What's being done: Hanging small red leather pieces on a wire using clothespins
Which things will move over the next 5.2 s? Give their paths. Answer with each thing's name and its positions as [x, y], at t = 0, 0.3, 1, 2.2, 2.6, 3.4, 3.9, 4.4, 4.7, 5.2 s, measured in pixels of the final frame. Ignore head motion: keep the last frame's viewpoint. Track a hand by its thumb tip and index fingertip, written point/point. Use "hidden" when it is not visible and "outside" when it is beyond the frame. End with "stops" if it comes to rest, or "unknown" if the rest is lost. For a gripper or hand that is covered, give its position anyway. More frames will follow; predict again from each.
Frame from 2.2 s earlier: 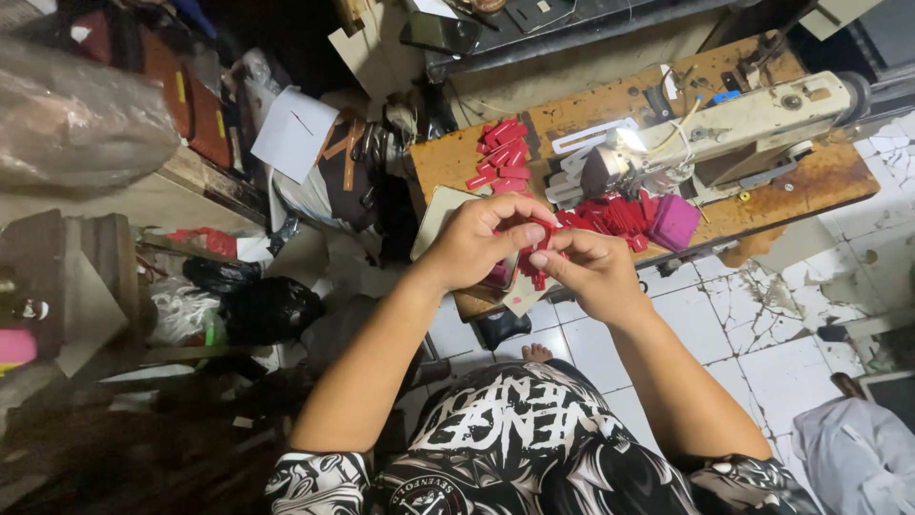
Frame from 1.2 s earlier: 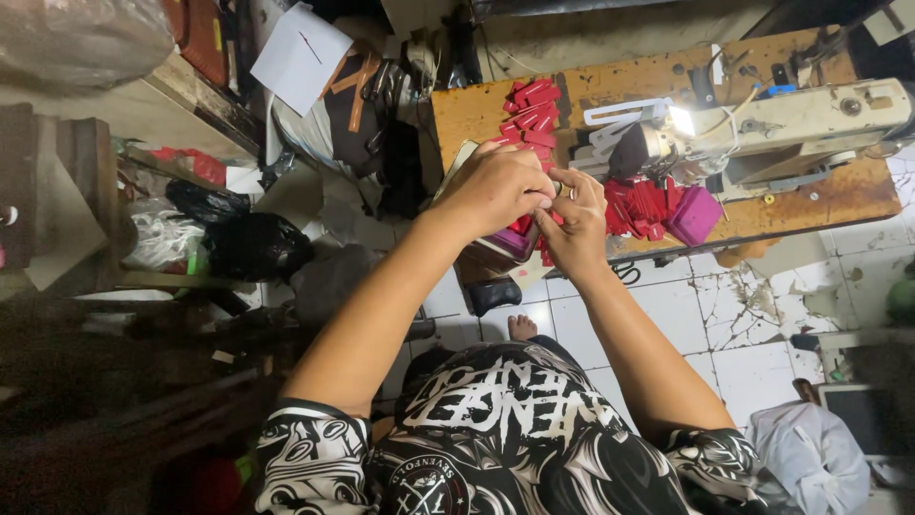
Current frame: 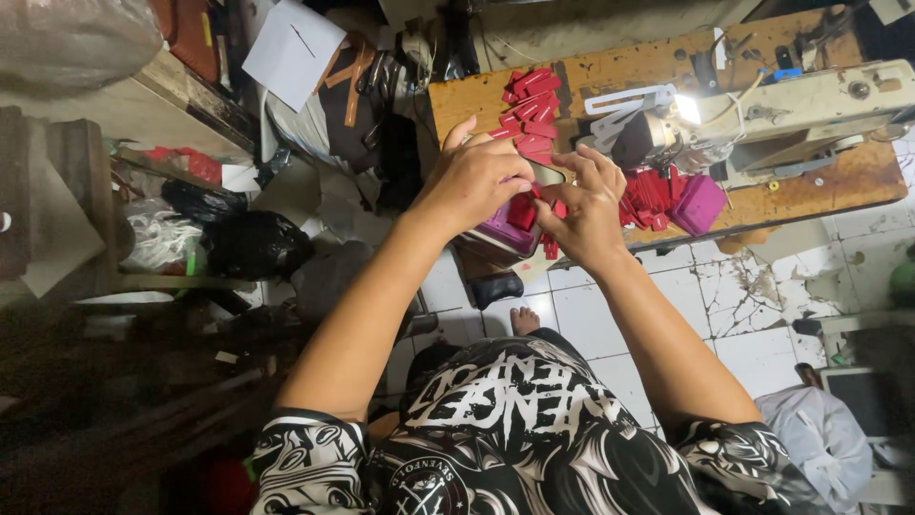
small red leather piece: [538, 193] [526, 195] [542, 204] [540, 198] [539, 196] [537, 194] [530, 199] [546, 208] stops
left hand: [529, 188]/[527, 179] [514, 186]/[512, 179] [526, 199]/[525, 193] [524, 197]/[526, 192] [523, 198]/[528, 188] [532, 203]/[556, 166] [518, 201]/[539, 169] [536, 211]/[559, 181] stops
right hand: [535, 204]/[542, 198] [532, 205]/[538, 197] [553, 215]/[560, 209] [532, 219]/[548, 194] [532, 207]/[543, 199] [538, 211]/[546, 202] [535, 216]/[539, 205] [562, 225]/[564, 216] [566, 225]/[568, 213] [565, 220]/[565, 207]

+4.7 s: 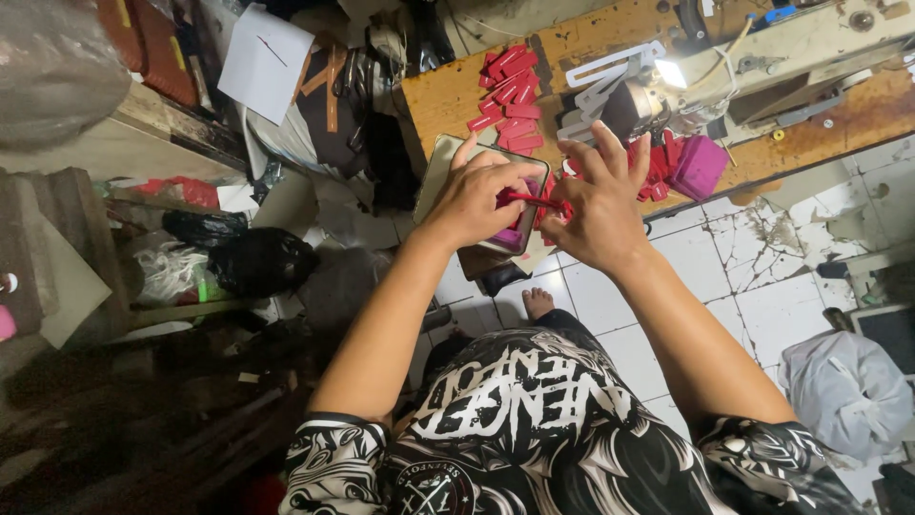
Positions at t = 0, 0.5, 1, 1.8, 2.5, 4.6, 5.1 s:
small red leather piece: [535, 200] [533, 199] [567, 185] [568, 187] [563, 231] outside outside
left hand: [523, 206]/[543, 170] [526, 207]/[543, 173] [566, 194]/[563, 122] [573, 188]/[555, 116] [553, 246]/[534, 163] unknown
right hand: [554, 216]/[554, 204] [551, 212]/[550, 198] [569, 211]/[579, 207] [562, 231]/[575, 214] [553, 254]/[568, 255] outside outside

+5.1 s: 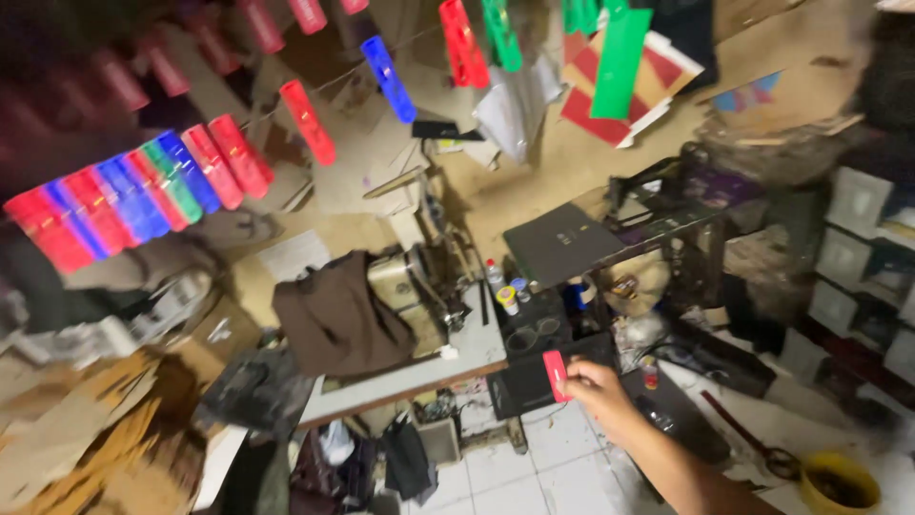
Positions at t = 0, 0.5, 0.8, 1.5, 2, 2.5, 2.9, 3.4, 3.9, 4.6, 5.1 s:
small red leather piece: [556, 376] [561, 181] [553, 58] outside outside outside outside outside outside outside outside
right hand: [560, 385]/[562, 387] [563, 190]/[569, 192] [556, 73]/[568, 73] outside outside outside outside outside outside outside outside

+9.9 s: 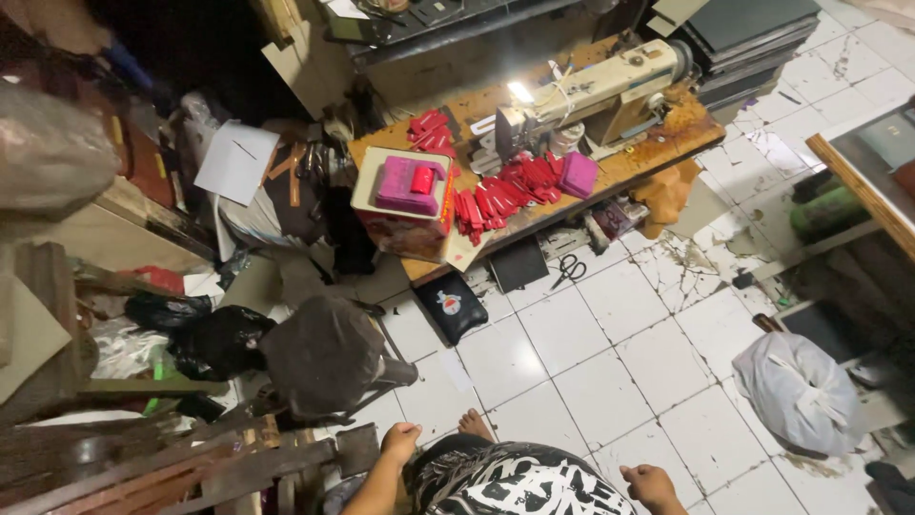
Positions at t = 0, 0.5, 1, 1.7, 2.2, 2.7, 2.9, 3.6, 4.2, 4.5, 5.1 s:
small red leather piece: hidden hidden hidden [445, 174] [456, 120] [447, 128] [442, 132] [451, 128] [442, 122] [438, 148] [423, 151]
left hand: [424, 423]/[418, 424] [380, 448]/[379, 453] [386, 461]/[390, 472] [334, 332]/[326, 335] [355, 167]/[345, 152] [453, 120]/[449, 106] [446, 123]/[446, 111] [403, 116]/[410, 102] [432, 131]/[425, 105] [399, 111]/[398, 97] [403, 123]/[407, 108]
right hand: [621, 469]/[625, 480] [579, 379]/[582, 383] [485, 208]/[486, 209] [451, 184]/[441, 177] [465, 123]/[459, 123] [459, 142]/[451, 136] [454, 143]/[447, 137] [457, 138]/[450, 147] [452, 152]/[447, 154] [435, 157]/[441, 158] [421, 171]/[429, 170]

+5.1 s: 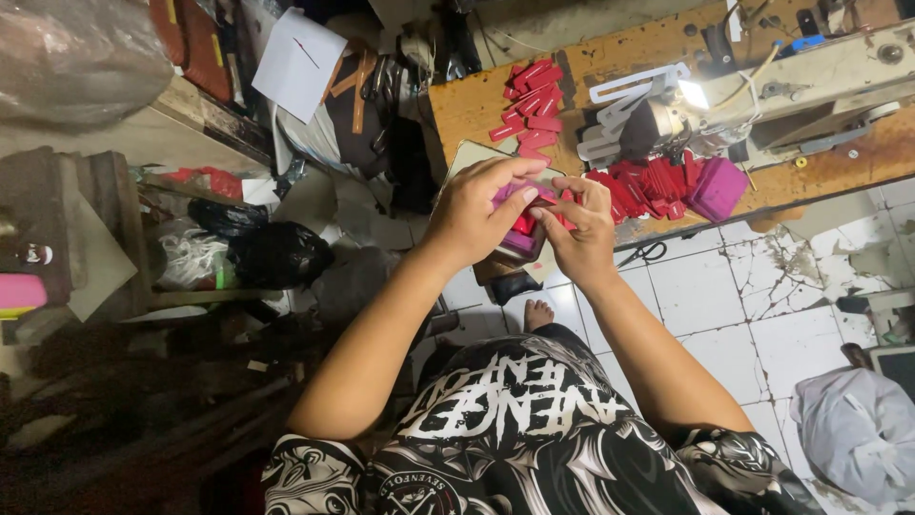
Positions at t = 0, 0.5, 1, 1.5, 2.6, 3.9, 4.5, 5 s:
left hand: [534, 186]/[545, 165] [559, 209]/[559, 203] [552, 207]/[547, 199] [542, 201]/[537, 192] [518, 200]/[516, 193] [529, 203]/[527, 200] [519, 205]/[526, 193] [530, 216]/[552, 168]
right hand: [533, 211]/[543, 209] [542, 209]/[546, 207] [542, 211]/[551, 210] [541, 210]/[545, 205] [543, 216]/[550, 208] [540, 228]/[554, 198] [531, 213]/[538, 204] [535, 214]/[545, 208]

